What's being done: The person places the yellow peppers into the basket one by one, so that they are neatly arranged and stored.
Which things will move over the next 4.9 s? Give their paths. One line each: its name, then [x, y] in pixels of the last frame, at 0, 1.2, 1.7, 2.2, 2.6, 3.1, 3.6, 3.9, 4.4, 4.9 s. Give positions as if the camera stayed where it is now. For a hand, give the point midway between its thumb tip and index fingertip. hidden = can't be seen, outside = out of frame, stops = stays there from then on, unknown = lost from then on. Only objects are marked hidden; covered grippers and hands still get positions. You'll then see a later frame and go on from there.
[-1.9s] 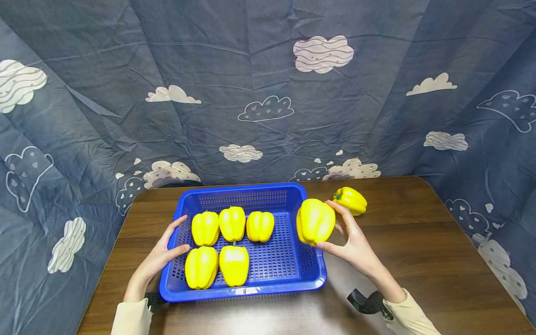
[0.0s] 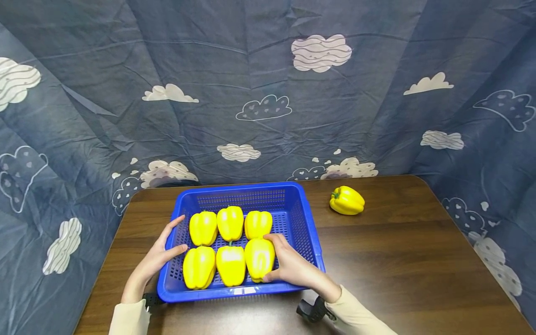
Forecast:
right hand: [272, 256] [281, 244] [313, 222] [335, 214] [354, 209] [360, 211] [350, 215] [352, 209] [352, 200] [352, 199]

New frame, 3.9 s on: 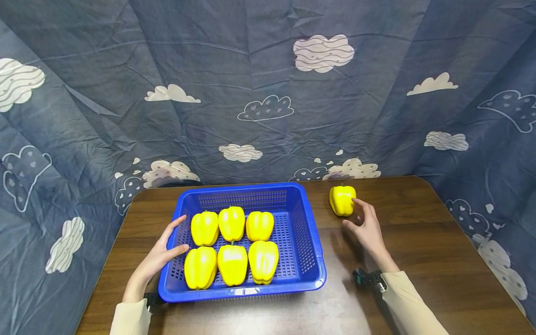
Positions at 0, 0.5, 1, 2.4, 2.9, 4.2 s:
yellow bell pepper: [343, 200] [342, 199] [341, 200] [333, 195] [311, 207] [286, 232]
right hand: [354, 210] [354, 201] [354, 200] [347, 196] [325, 207] [297, 231]

